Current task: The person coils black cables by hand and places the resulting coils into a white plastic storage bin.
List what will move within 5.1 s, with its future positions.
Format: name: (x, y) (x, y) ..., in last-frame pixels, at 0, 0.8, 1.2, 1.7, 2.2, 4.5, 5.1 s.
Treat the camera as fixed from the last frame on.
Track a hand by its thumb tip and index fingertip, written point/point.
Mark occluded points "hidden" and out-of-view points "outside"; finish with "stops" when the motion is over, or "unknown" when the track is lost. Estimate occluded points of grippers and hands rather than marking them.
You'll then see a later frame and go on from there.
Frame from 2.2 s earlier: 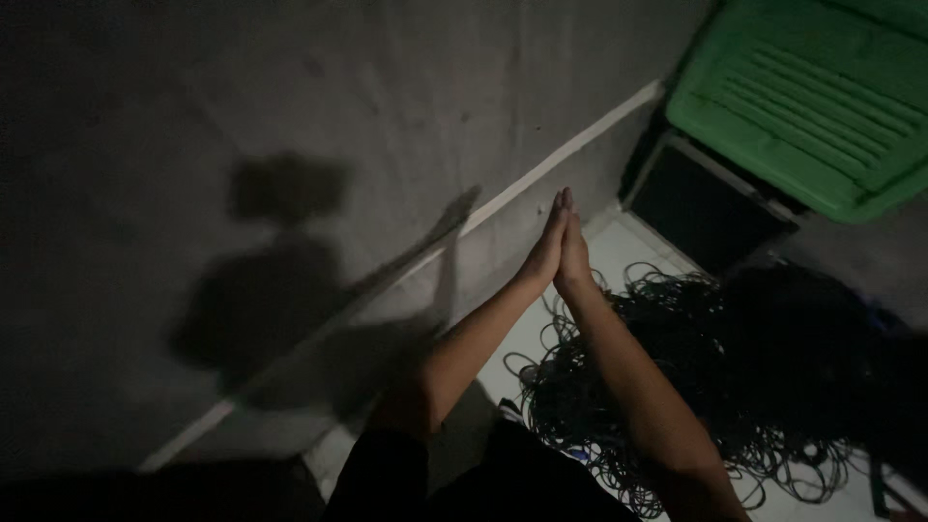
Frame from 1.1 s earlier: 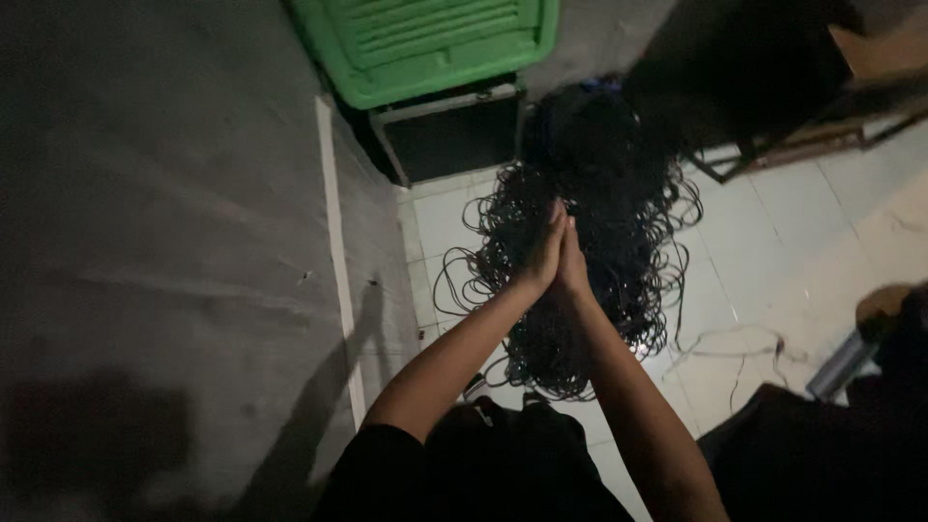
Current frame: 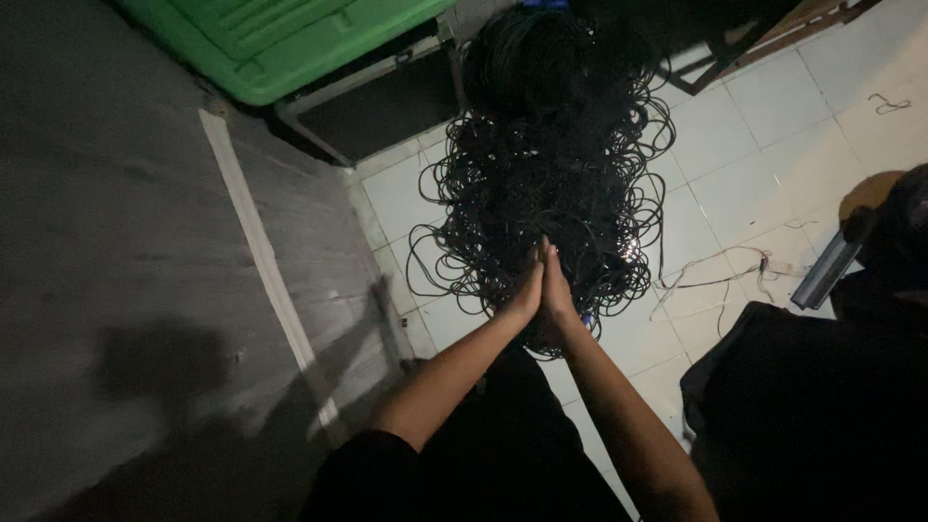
black cable: hidden hidden hidden (550, 200) (545, 205) (606, 131) (534, 136)
left hand: (538, 253)/(536, 246) (545, 213)/(549, 221) (554, 195)/(554, 197) (548, 205)/(545, 185) (542, 215)/(538, 202) (587, 205)/(564, 234) outside/(562, 15)
right hand: (555, 253)/(542, 255) (558, 214)/(545, 211) (560, 196)/(550, 193) (557, 190)/(550, 188) (556, 192)/(553, 191) (660, 54)/(638, 71) (529, 208)/(523, 235)

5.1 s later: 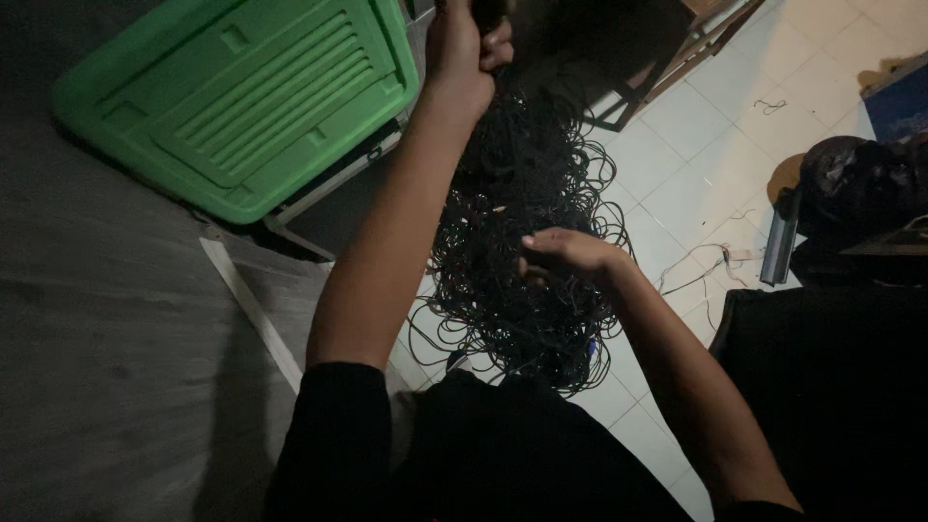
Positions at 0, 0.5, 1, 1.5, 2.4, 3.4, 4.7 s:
black cable: (508, 145) (581, 139) (518, 179) (567, 134) (527, 151) (550, 145) (548, 91)
left hand: outside (553, 220)/(541, 229) (545, 46)/(551, 83) (536, 163)/(549, 153) (566, 7)/(578, 32) (552, 67)/(556, 103) (521, 178)/(507, 191)
right hand: (524, 231)/(523, 264) (687, 9)/(640, 33) (508, 221)/(488, 231) (637, 79)/(601, 100) (476, 229)/(473, 225) (522, 192)/(519, 182) (631, 81)/(627, 57)

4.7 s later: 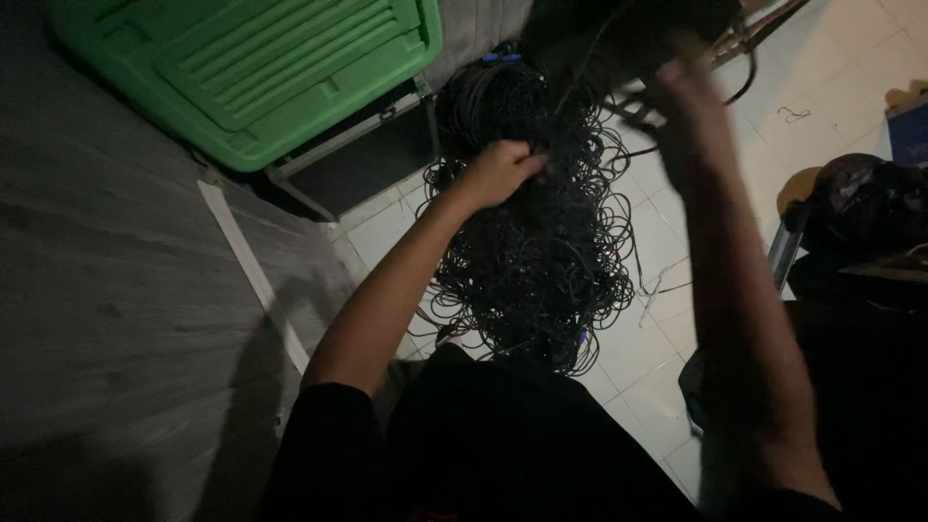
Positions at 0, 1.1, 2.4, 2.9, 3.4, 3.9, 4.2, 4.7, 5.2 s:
black cable: (580, 75) (583, 134) (529, 81) (633, 70) (528, 124) (648, 80) (683, 101) (552, 125) (674, 107)
left hand: (538, 162)/(521, 174) (507, 151)/(506, 152) (420, 99)/(426, 87) (377, 63)/(379, 107) (525, 127)/(521, 118) (469, 133)/(462, 143) (447, 138)/(443, 148) (543, 131)/(548, 117) (467, 121)/(457, 134)
right hand: (671, 74)/(668, 50) (702, 103)/(700, 112) (639, 80)/(627, 78) (868, 118)/(884, 106) (538, 144)/(538, 114) (768, 127)/(774, 100) (875, 180)/(923, 153) (560, 146)/(567, 106) (840, 131)/(823, 139)

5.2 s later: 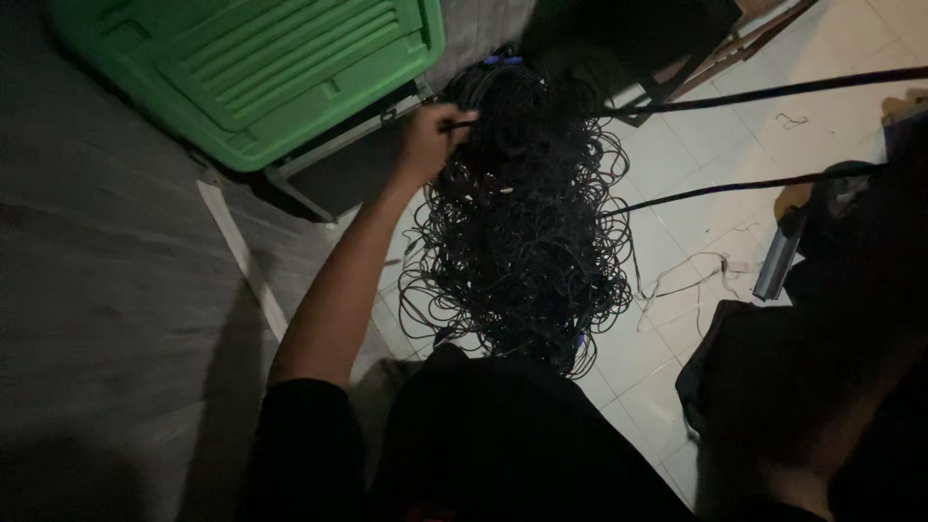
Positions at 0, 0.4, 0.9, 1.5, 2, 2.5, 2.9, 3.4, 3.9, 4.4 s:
black cable: (682, 104) (647, 120) (606, 98) (543, 140) (492, 184) (563, 223) (626, 191) (546, 232) (589, 206) (628, 176)
left hand: (469, 119)/(459, 132) (484, 86)/(489, 82) (520, 129)/(506, 130) (523, 90)/(532, 119) (426, 46)/(443, 83) (543, 167)/(524, 177) (548, 213)/(542, 217) (563, 160)/(535, 182) (565, 194)/(565, 226) (569, 206)/(548, 222)
right hand: (853, 130)/(836, 138) (755, 86)/(748, 77) (673, 104)/(662, 90) (582, 154)/(557, 152) (526, 254)/(511, 263) (570, 252)/(535, 237) (640, 136)/(642, 109) (561, 260)/(524, 265) (630, 176)/(575, 173) (610, 170)/(602, 170)

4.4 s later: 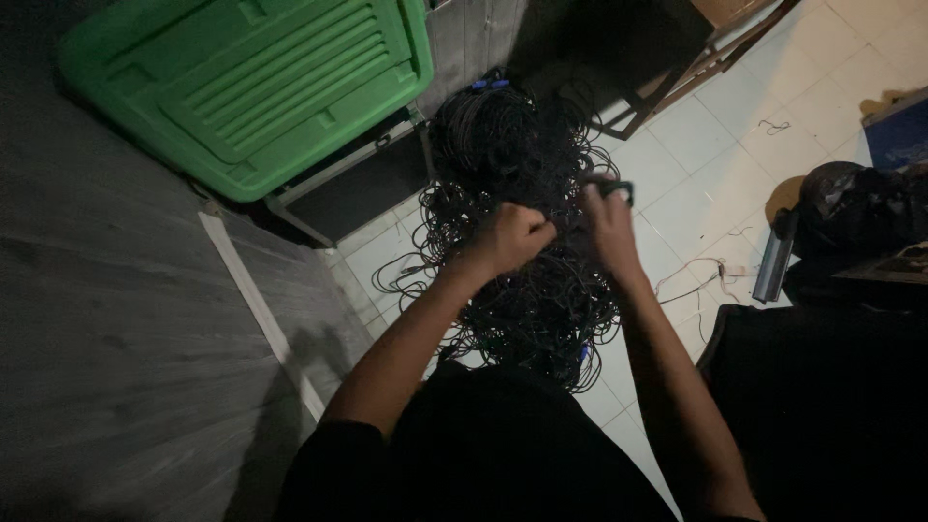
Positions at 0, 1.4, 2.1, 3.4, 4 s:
black cable: (609, 193) (613, 196) (578, 236) (579, 262) (643, 201)
left hand: (555, 224)/(535, 241) (552, 219)/(534, 233) (569, 175)/(570, 198) (560, 197)/(551, 220) (585, 211)/(572, 222)
right hand: (592, 188)/(584, 188) (582, 200)/(582, 198) (586, 188)/(565, 214) (625, 221)/(562, 246) (616, 178)/(606, 201)

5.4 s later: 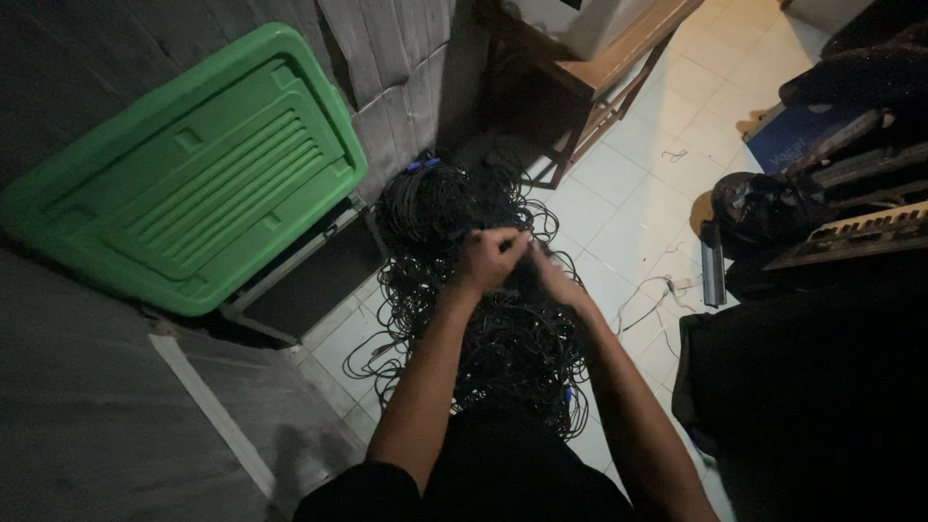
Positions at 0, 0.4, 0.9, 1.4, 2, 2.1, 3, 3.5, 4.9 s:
black cable: (528, 278) (542, 292) (601, 210) (513, 299) (580, 217) (599, 207) (548, 278) (597, 215) (577, 235)
left hand: (526, 234)/(522, 247) (525, 223)/(530, 239) (529, 255)/(535, 261) (523, 234)/(520, 238) (532, 257)/(538, 248) (532, 277)/(548, 251) (534, 214)/(537, 223) (545, 248)/(543, 271) (534, 254)/(525, 266)
right hand: (536, 239)/(519, 264) (590, 261)/(518, 294) (607, 184)/(578, 184) (523, 277)/(505, 294) (622, 188)/(557, 191) (616, 186)/(573, 183) (592, 226)/(519, 278) (592, 192)/(570, 195) (557, 219)/(546, 241)

